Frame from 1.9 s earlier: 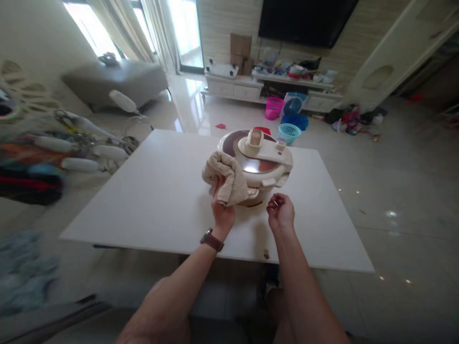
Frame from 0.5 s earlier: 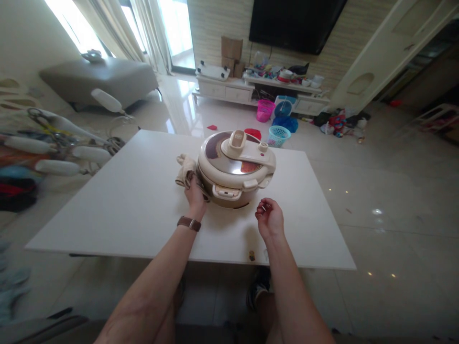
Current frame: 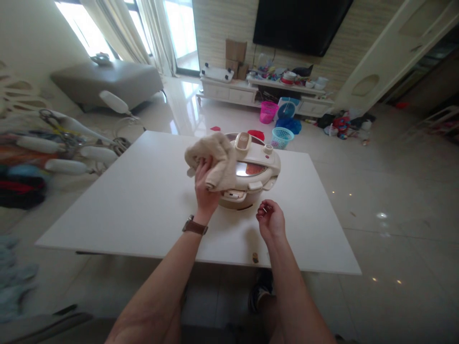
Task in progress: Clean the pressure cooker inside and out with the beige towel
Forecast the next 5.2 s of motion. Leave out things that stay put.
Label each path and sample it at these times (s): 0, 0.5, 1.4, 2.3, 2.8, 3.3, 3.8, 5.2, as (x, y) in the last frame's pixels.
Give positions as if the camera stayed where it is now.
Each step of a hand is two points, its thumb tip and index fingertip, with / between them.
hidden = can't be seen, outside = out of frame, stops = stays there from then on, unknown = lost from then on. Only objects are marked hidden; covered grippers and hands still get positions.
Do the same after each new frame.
beige patterned towel: (214, 159) (196, 160) (225, 168) (200, 185) (212, 195) (199, 181) (197, 179) (194, 175)
left hand: (221, 178)/(221, 167) (204, 170)/(201, 166) (222, 184)/(227, 171) (210, 190)/(207, 186) (222, 201)/(218, 197) (207, 187)/(204, 182) (206, 185)/(203, 179) (202, 179)/(200, 176)

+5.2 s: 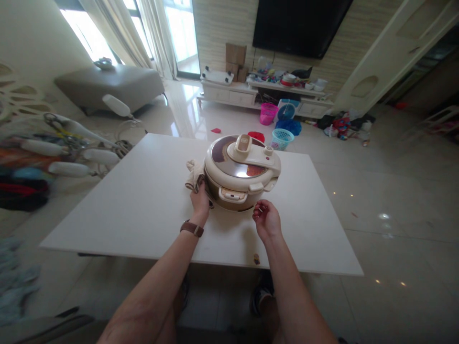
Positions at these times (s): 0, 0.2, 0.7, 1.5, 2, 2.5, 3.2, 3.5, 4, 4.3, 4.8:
beige patterned towel: (195, 177) (195, 177) (227, 171) (196, 177) (197, 181) (197, 181) (198, 181) (198, 181) (198, 181) (199, 182) (202, 187)
left hand: (203, 181)/(201, 178) (204, 180)/(201, 176) (232, 190)/(232, 176) (203, 179)/(200, 176) (206, 185)/(204, 181) (206, 185)/(204, 181) (206, 185)/(204, 182) (206, 185)/(204, 181) (206, 185)/(204, 181) (207, 186)/(205, 182) (211, 192)/(207, 187)

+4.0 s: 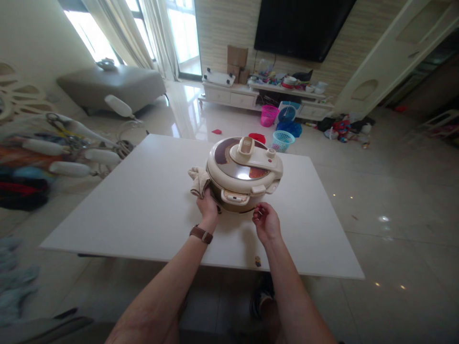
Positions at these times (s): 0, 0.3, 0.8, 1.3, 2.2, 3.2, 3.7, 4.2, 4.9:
beige patterned towel: (199, 183) (201, 183) (204, 188) (200, 183) (200, 183) (200, 183) (212, 195) (217, 203) (216, 201)
left hand: (208, 187)/(206, 182) (209, 188)/(207, 184) (213, 193)/(209, 188) (209, 187)/(208, 184) (209, 187)/(208, 184) (209, 187)/(208, 185) (222, 200)/(219, 196) (228, 209)/(226, 207) (225, 206)/(222, 203)

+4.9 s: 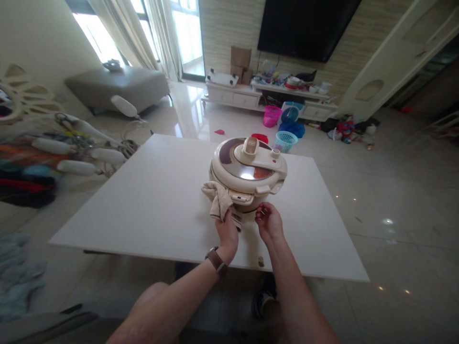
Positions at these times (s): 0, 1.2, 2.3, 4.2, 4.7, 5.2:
beige patterned towel: (219, 201) (210, 194) (221, 205) (224, 199) (238, 211) (251, 218)
left hand: (229, 206)/(226, 203) (217, 196)/(217, 193) (232, 209)/(231, 207) (207, 188)/(218, 187) (221, 199)/(229, 199) (227, 202)/(237, 205)
right hand: (263, 205)/(263, 206) (262, 203)/(263, 206) (268, 204)/(268, 205) (262, 201)/(257, 205) (268, 204)/(253, 212) (269, 219)/(256, 210)

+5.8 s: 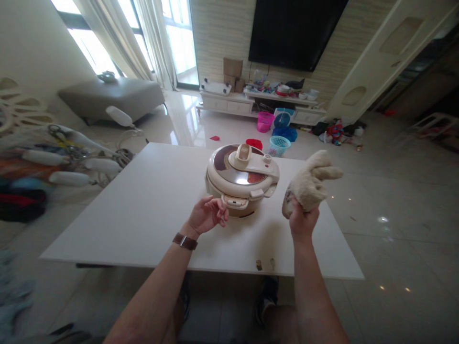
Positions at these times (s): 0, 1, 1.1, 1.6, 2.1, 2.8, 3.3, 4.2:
beige patterned towel: (309, 183) (253, 182) (255, 181) (257, 181) (262, 179) stops
left hand: (214, 196)/(219, 210) (228, 201)/(226, 209) stops
right hand: (291, 195)/(300, 186) (253, 206)/(246, 186) (254, 205)/(249, 185) (253, 205)/(249, 185) (259, 201)/(258, 182) stops

